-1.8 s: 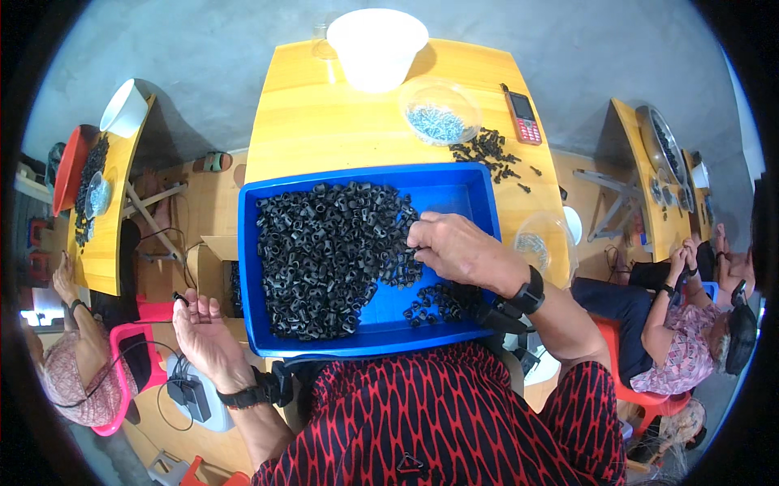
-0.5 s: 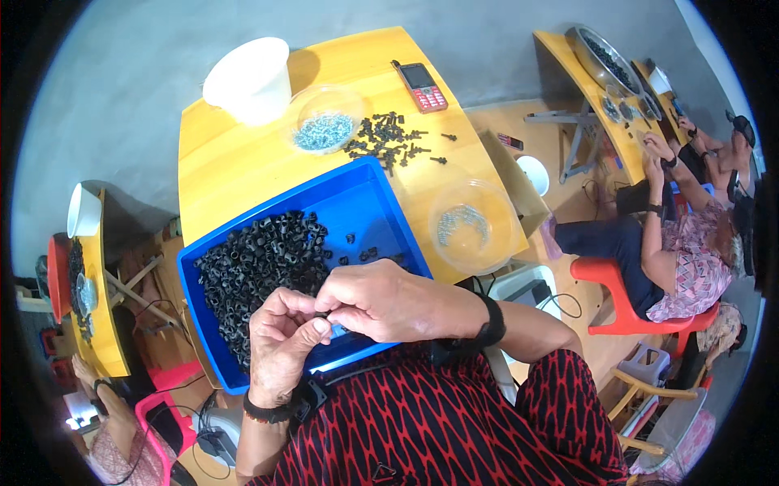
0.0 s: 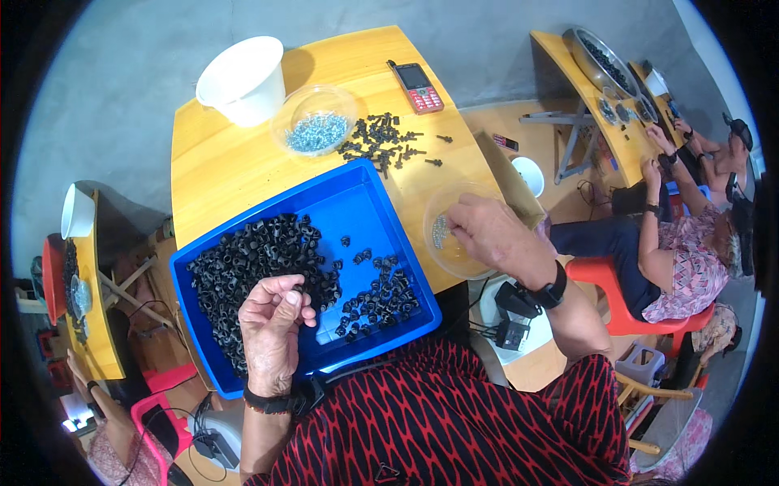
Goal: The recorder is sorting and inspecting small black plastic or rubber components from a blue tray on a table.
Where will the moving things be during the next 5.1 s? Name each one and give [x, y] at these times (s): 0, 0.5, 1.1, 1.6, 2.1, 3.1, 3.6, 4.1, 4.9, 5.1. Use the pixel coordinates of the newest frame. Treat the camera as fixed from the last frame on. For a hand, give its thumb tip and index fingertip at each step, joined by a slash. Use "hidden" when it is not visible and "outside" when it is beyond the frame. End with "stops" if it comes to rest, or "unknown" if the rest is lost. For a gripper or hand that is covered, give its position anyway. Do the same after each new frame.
small black plastic ring clip: [298, 288] [298, 289] [301, 290] [307, 291] [304, 287] [310, 287] [310, 287] [312, 291] [253, 280] [265, 279]
tiny silver metal insert: hidden hidden [421, 235] [360, 264] [316, 290] [318, 291] [318, 284] [312, 290] hidden hidden
left hand: [295, 290]/[294, 281] [295, 290]/[295, 283] [296, 290]/[299, 283] [305, 293]/[305, 283] [302, 290]/[303, 280] [305, 290]/[306, 279] [306, 292]/[307, 280] [311, 295]/[309, 286] [249, 287]/[249, 275] [262, 287]/[262, 273]
right hand: [459, 226]/[459, 222] [459, 232]/[456, 228] [430, 240]/[428, 237] [366, 267]/[363, 265] [324, 296]/[327, 293] [321, 291]/[321, 282] [323, 281]/[324, 273] [323, 289]/[318, 285] [342, 245]/[335, 238] [347, 270]/[342, 260]

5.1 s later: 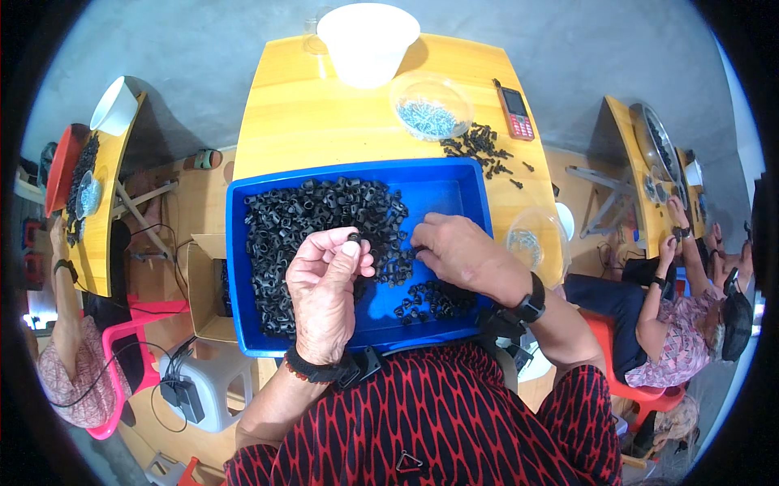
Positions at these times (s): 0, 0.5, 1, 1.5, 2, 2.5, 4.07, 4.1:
small black plastic ring clip: [354, 238] [384, 253] [390, 255] stops
small black plastic cap: [415, 250] [400, 250] [399, 245] hidden hidden hidden hidden hidden
left hand: [351, 245]/[351, 231] [381, 257]/[383, 248] [385, 261]/[387, 250] [385, 262]/[388, 253] [385, 258]/[386, 257] [390, 263]/[390, 258] [392, 267]/[391, 267] [391, 266]/[391, 268]
right hand: [421, 254]/[418, 244] [412, 256]/[413, 245] [406, 251]/[400, 232] [409, 254]/[397, 242] [410, 267]/[394, 248] [393, 281]/[404, 256] [391, 280]/[393, 247] [391, 280]/[393, 247]

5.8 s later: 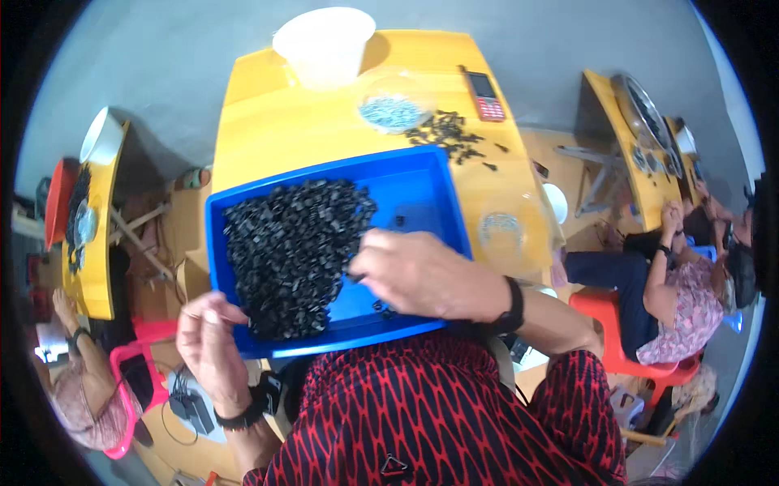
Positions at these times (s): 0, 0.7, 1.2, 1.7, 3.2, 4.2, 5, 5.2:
small black plastic ring clip: [355, 277] [346, 265] [355, 266] [352, 266] [363, 262] stops
tiny silver metal insert: hidden hidden hidden hidden [412, 232] [367, 253] [368, 259] [368, 260]
left hand: [208, 311]/[216, 298] [349, 271]/[341, 262] [350, 268]/[349, 259] [347, 268]/[344, 259] [359, 267]/[360, 253] stops
right hand: [375, 281]/[370, 272] [466, 252]/[464, 238] [505, 237]/[499, 229] [515, 231]/[512, 225] [424, 232]/[418, 223] [376, 253]/[373, 246] [377, 261]/[360, 253] [376, 262]/[365, 252]

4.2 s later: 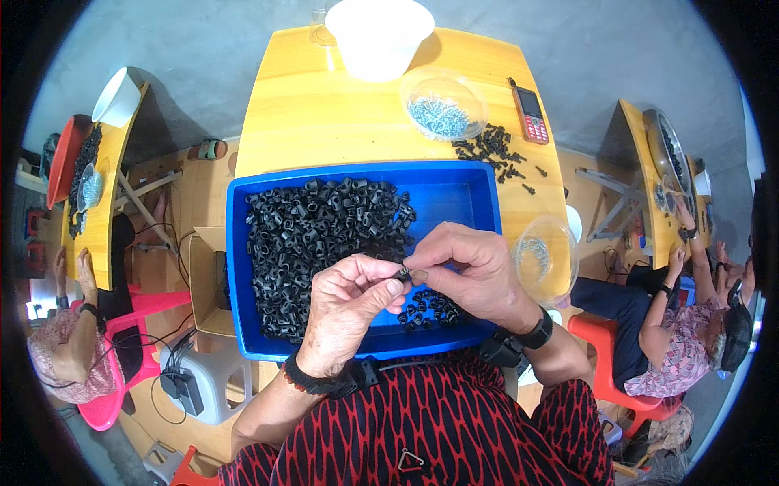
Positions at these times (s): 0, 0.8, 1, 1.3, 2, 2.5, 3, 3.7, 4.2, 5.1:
small black plastic ring clip: [402, 275] [397, 276] [401, 278] [401, 277] [401, 277] [354, 253] [332, 249] [376, 265] [379, 267] [390, 270]
small black plastic cap: hidden hidden hidden hidden hidden hidden hidden [414, 244] [401, 257] [396, 264]
left hand: [397, 283]/[397, 271] [393, 280]/[394, 269] [396, 283]/[396, 271] [396, 282]/[395, 269] [397, 283]/[397, 270] [347, 257]/[351, 249] [324, 256]/[330, 246] [371, 264]/[375, 257] [373, 267]/[380, 259] [386, 274]/[383, 265]
right hand: [416, 270]/[416, 264] [416, 279]/[403, 270] [415, 279]/[407, 269] [414, 279]/[413, 273] [418, 281]/[414, 268] [435, 250]/[430, 238] [414, 261]/[416, 253] [422, 248]/[428, 242] [408, 262]/[403, 248] [405, 270]/[400, 256]

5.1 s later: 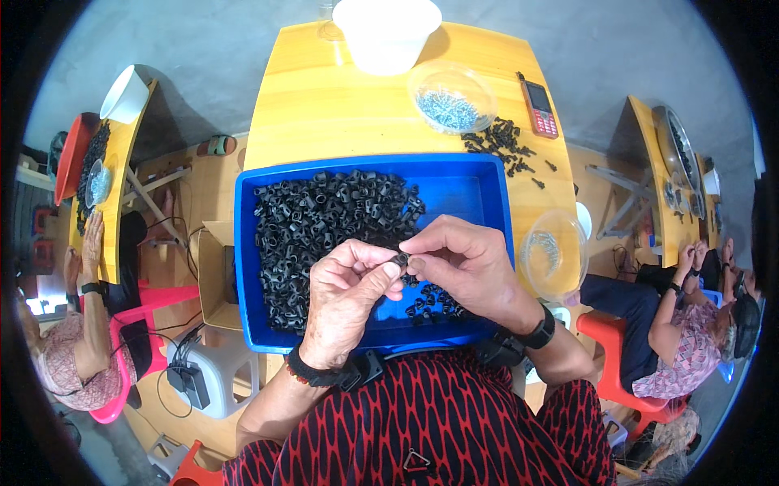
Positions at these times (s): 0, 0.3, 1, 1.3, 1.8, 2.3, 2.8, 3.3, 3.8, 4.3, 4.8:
small black plastic ring clip: [398, 261] [398, 261] [398, 263] [403, 263] [406, 262] [399, 261] [255, 285] [198, 287] hidden hidden hidden
small black plastic ring clip: hidden hidden hidden hidden hidden hidden hidden [417, 272] [419, 268] [389, 288] [402, 264]
left hand: [394, 265]/[392, 257] [394, 268]/[391, 256] [394, 265]/[394, 263] [392, 264]/[395, 264] [398, 269]/[401, 269] [398, 270]/[398, 270] [251, 298]/[256, 290] [188, 291]/[190, 286] [189, 301]/[186, 282] [383, 303]/[374, 275] [402, 266]/[394, 258]
right hand: [414, 261]/[408, 248] [414, 260]/[411, 248] [413, 271]/[407, 256] [400, 293]/[396, 250] [401, 284]/[415, 260] [397, 281]/[401, 248] [429, 264]/[425, 262] [433, 274]/[428, 271] [431, 272]/[426, 265] [399, 289]/[399, 280] [535, 250]/[532, 243]

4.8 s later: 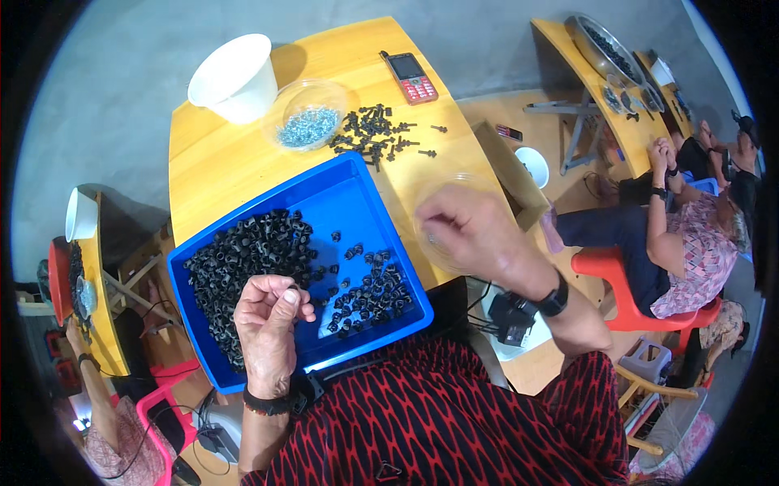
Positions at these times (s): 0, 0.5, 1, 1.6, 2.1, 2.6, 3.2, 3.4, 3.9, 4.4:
tiny silver metal insert: hidden hidden hidden [438, 229] [404, 227] [327, 261] [290, 287] [291, 289] [292, 292] hidden
left hand: [293, 291]/[288, 285] [303, 291]/[300, 288] [301, 290]/[301, 284] [303, 291]/[304, 283] [290, 295]/[292, 284] [299, 297]/[296, 281] [296, 298]/[290, 287] [295, 299]/[289, 287] stops
right hand: [428, 228]/[422, 222] [457, 243]/[454, 236] [452, 249]/[453, 240] [444, 238]/[441, 227] [412, 229]/[399, 220] [333, 258]/[326, 250] [297, 286]/[290, 279] [299, 288]/[292, 283] [301, 291]/[289, 286] [296, 289]/[281, 281]

